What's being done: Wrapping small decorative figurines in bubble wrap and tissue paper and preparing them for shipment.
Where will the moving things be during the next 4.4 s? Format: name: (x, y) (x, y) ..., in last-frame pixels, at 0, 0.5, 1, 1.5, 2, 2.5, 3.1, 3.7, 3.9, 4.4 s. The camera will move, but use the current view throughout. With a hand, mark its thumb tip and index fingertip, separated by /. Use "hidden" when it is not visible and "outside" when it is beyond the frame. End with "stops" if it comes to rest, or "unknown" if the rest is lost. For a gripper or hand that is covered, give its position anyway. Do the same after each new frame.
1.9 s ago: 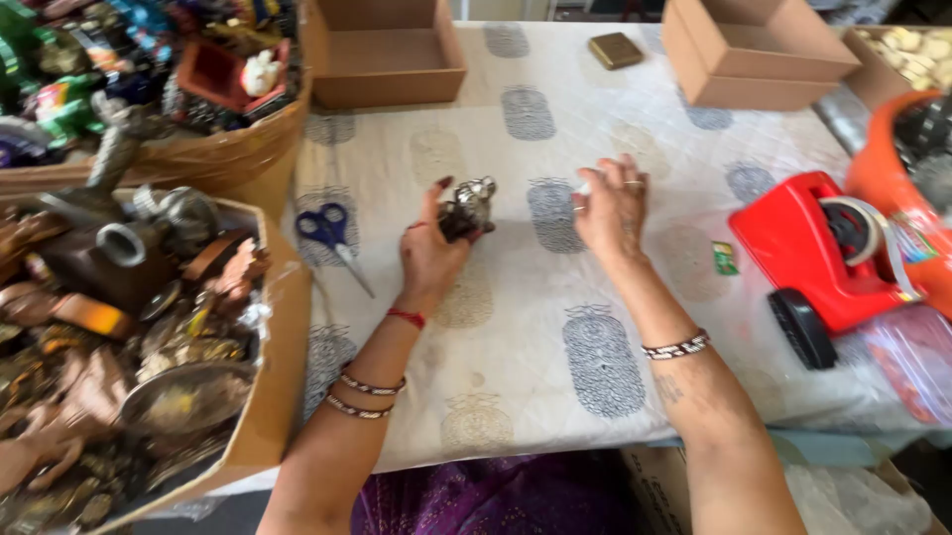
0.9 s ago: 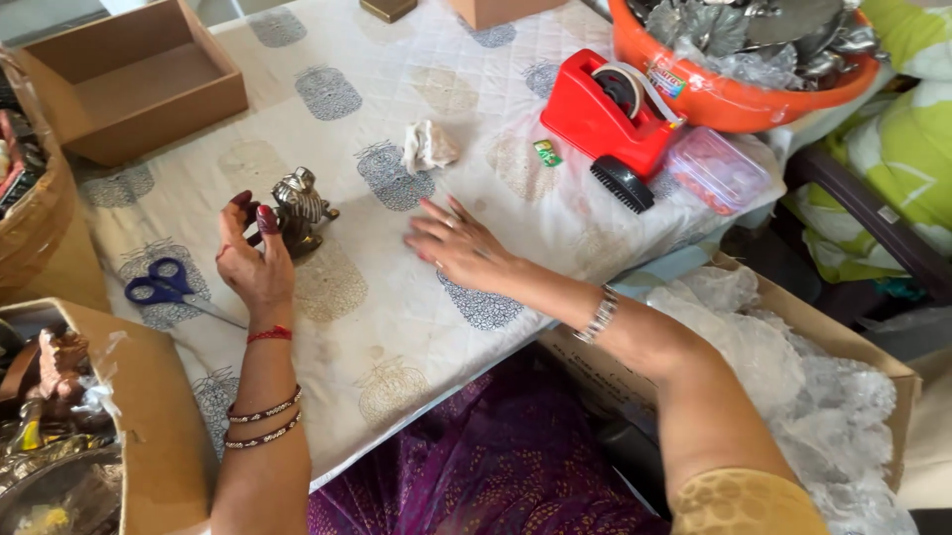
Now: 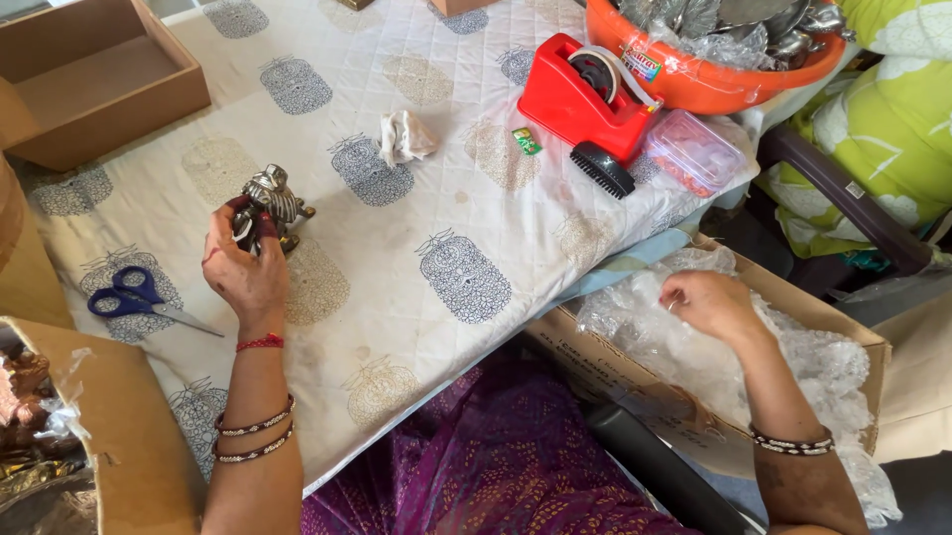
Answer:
clear bubble wrap sheet: (654, 312) (725, 255) (633, 303) (619, 308) (596, 291) (589, 305) (588, 313) (580, 306) (554, 311) (459, 250)
left hand: (262, 220)/(244, 202) (264, 220)/(248, 199) (527, 308)/(529, 262) (557, 276)/(553, 268) (527, 259)/(530, 254) (517, 242)/(516, 251) (550, 285)/(546, 276) (526, 261)/(521, 240) (525, 267)/(528, 245) (381, 197)/(374, 183)
right hand: (662, 311)/(668, 299) (779, 196)/(767, 181) (658, 294)/(625, 246) (640, 325)/(627, 303) (649, 321)/(655, 294) (752, 247)/(727, 249) (665, 278)/(653, 258) (658, 330)/(650, 271) (654, 336)/(633, 309) (641, 323)/(628, 293)

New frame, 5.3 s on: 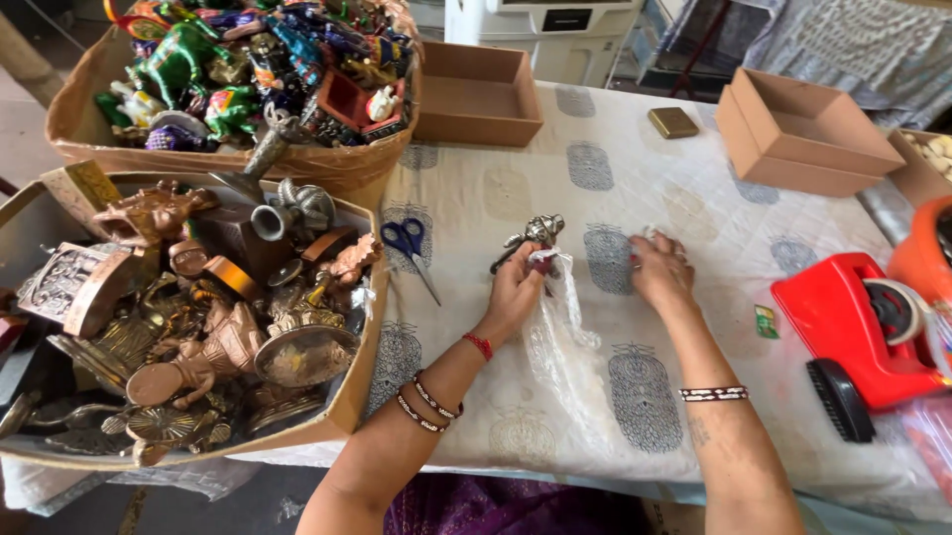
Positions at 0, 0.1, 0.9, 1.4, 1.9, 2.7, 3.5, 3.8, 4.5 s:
clear bubble wrap sheet: (568, 349) (571, 346) (584, 317) (590, 299) (570, 308) (600, 295) (628, 301) (587, 276) (580, 294)
crumpled white tissue: (652, 236) (658, 230) (692, 249) stops
left hand: (547, 257)/(551, 258) (546, 256)/(552, 257) (560, 295)/(551, 237) (549, 279)/(547, 246) (560, 266)/(558, 246) (603, 333)/(594, 301) (590, 336)/(582, 317) (554, 264)/(550, 247) (545, 257)/(547, 255)
right hand: (642, 269)/(632, 242) (655, 269)/(645, 237) (603, 259)/(593, 259) (629, 237)/(624, 255) (595, 256)/(582, 266) (624, 244)/(622, 252) (671, 249)/(677, 234) (654, 245)/(663, 210) (600, 270)/(593, 266)

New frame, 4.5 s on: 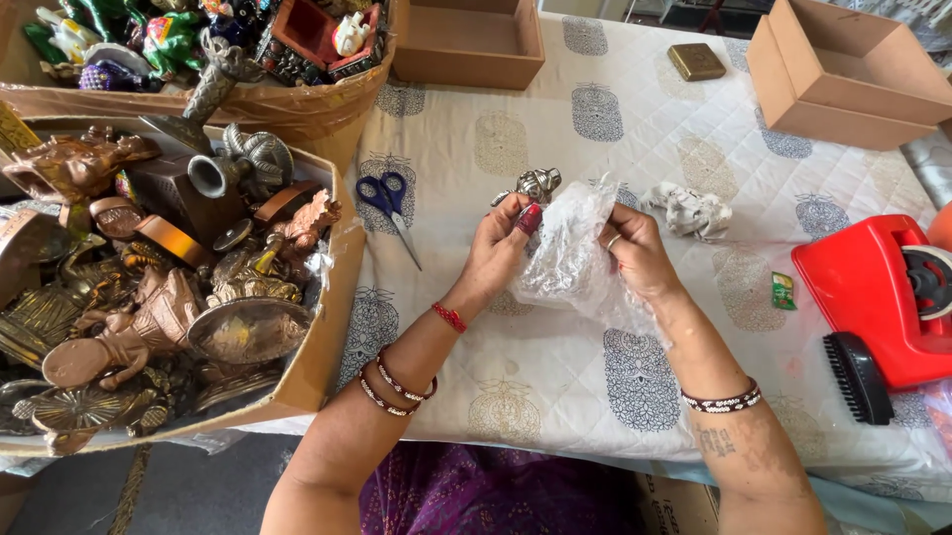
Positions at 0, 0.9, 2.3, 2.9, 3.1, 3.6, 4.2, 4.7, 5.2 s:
clear bubble wrap sheet: (573, 256) (612, 275) (585, 319) (569, 332) (597, 335) (603, 322) (603, 314) (582, 341) (609, 339)
left hand: (537, 216)/(538, 214) (561, 264)/(574, 229) (529, 213)/(546, 220) (533, 240)/(524, 224) (545, 255)/(544, 226) (550, 227)/(536, 227) (555, 250)/(553, 226) (535, 221)/(537, 216) (565, 261)/(550, 250)
right hand: (596, 231)/(588, 226) (640, 193)/(647, 198) (571, 234)/(567, 223) (575, 247)/(567, 228) (590, 230)/(577, 218) (569, 245)/(565, 230) (582, 219)/(577, 219) (562, 246)/(549, 233) (581, 215)/(577, 224)

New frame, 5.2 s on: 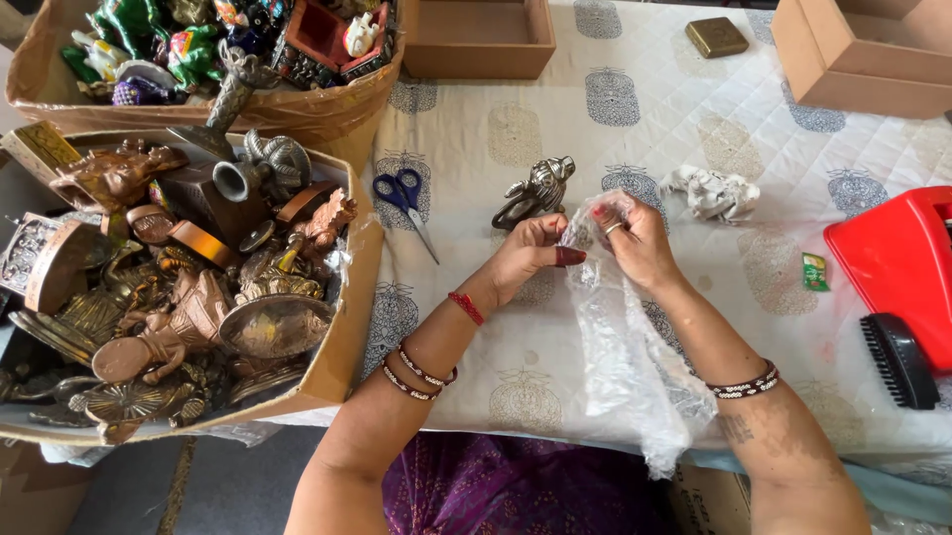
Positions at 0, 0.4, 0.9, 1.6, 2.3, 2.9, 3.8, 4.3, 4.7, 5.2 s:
clear bubble wrap sheet: (628, 334) (642, 333) (646, 336) (627, 325) (607, 375) (559, 361) (536, 372) (544, 364) (542, 348) (575, 318)
left hand: (580, 255)/(564, 244) (549, 267)/(570, 240) (588, 259)/(580, 245) (578, 256)/(583, 240) (569, 250)/(563, 235) (565, 233)/(565, 226) (558, 224)/(568, 231) (560, 216)/(561, 225) (571, 237)/(562, 228) (558, 243)/(555, 207)
right hand: (596, 207)/(592, 216) (619, 201)/(612, 220) (614, 198)/(615, 229) (623, 194)/(623, 211) (573, 237)/(572, 220) (598, 217)/(594, 217) (576, 243)/(576, 237) (585, 224)/(584, 205) (607, 214)/(610, 186) (627, 205)/(621, 196)

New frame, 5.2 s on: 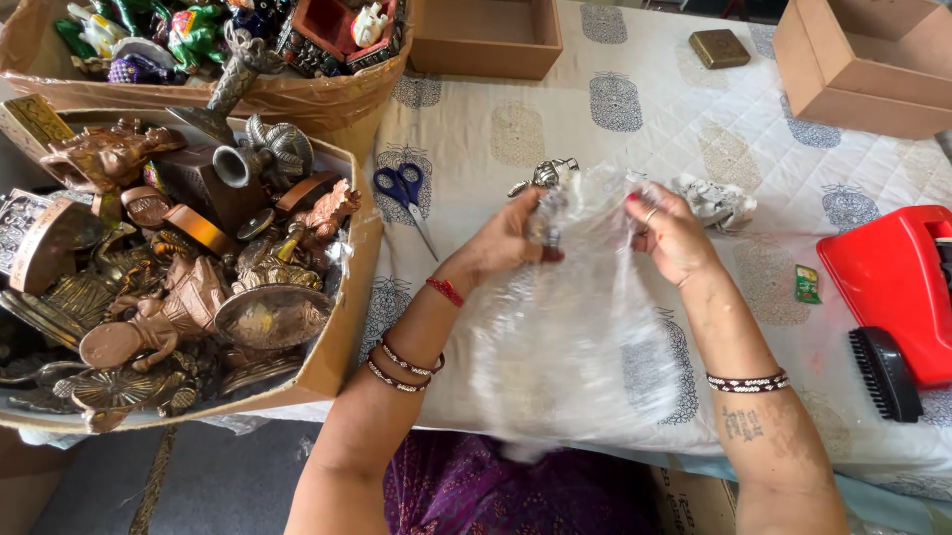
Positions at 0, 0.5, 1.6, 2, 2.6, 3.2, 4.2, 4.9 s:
metal lion figurine: (547, 177) (547, 177) (547, 177) (547, 177) (547, 177) (547, 177) (567, 236) (564, 226)
clear bubble wrap sheet: (568, 315) (565, 264) (552, 188) (540, 188) (544, 206) (559, 198) (577, 246) (557, 252)
left hand: (557, 240)/(555, 203) (527, 195)/(526, 183) (510, 192)/(481, 141) (497, 210)/(492, 148) (463, 199)/(470, 171) (527, 202)/(527, 179) (553, 260)/(568, 207) (544, 241)/(559, 205)
right hand: (626, 205)/(620, 196) (649, 190)/(643, 215) (613, 216)/(621, 153) (543, 267)/(560, 215) (617, 209)/(613, 161) (583, 208)/(608, 170) (634, 223)/(642, 210) (560, 250)/(567, 197)

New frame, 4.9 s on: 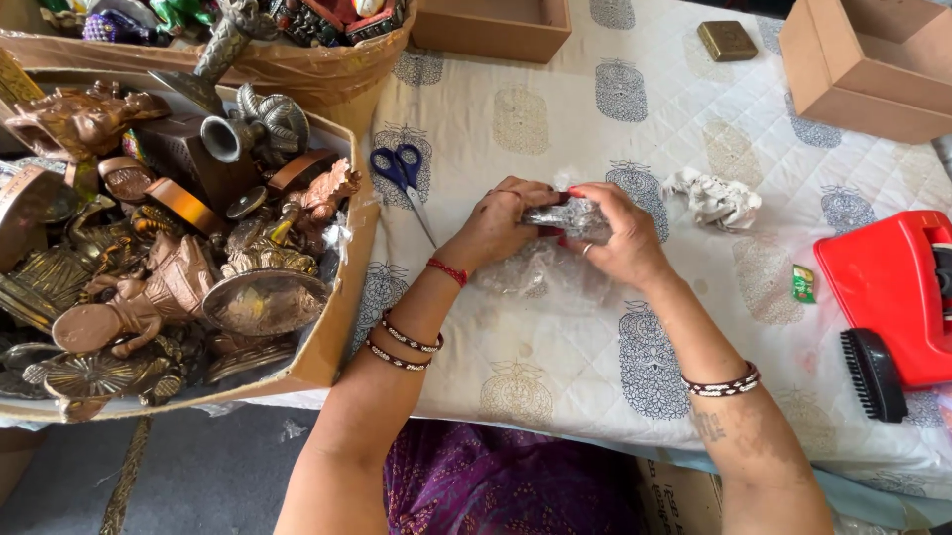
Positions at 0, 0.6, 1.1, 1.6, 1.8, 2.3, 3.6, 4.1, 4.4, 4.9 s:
metal lion figurine: (567, 218) (574, 210) (579, 187) (578, 183) (577, 176) (572, 187) (587, 194) (590, 209) stops
clear bubble wrap sheet: (556, 245) (565, 229) (575, 200) (575, 193) (575, 185) (568, 192) (588, 195) (590, 208) stops
left hand: (544, 233)/(561, 197) (549, 237)/(555, 197) (572, 238)/(574, 213) (554, 231)/(567, 210) (557, 217)/(562, 203) (562, 211)/(565, 225) (591, 218)/(524, 144) (563, 216)/(570, 186) (538, 216)/(563, 186) (566, 235)/(581, 194)
right hand: (560, 242)/(571, 189) (581, 239)/(575, 198) (601, 205)/(573, 209) (579, 230)/(572, 202) (573, 225)/(562, 207) (567, 227)/(591, 227) (612, 210)/(617, 209) (619, 193)/(610, 195) (614, 205)/(613, 168) (600, 204)/(603, 186)

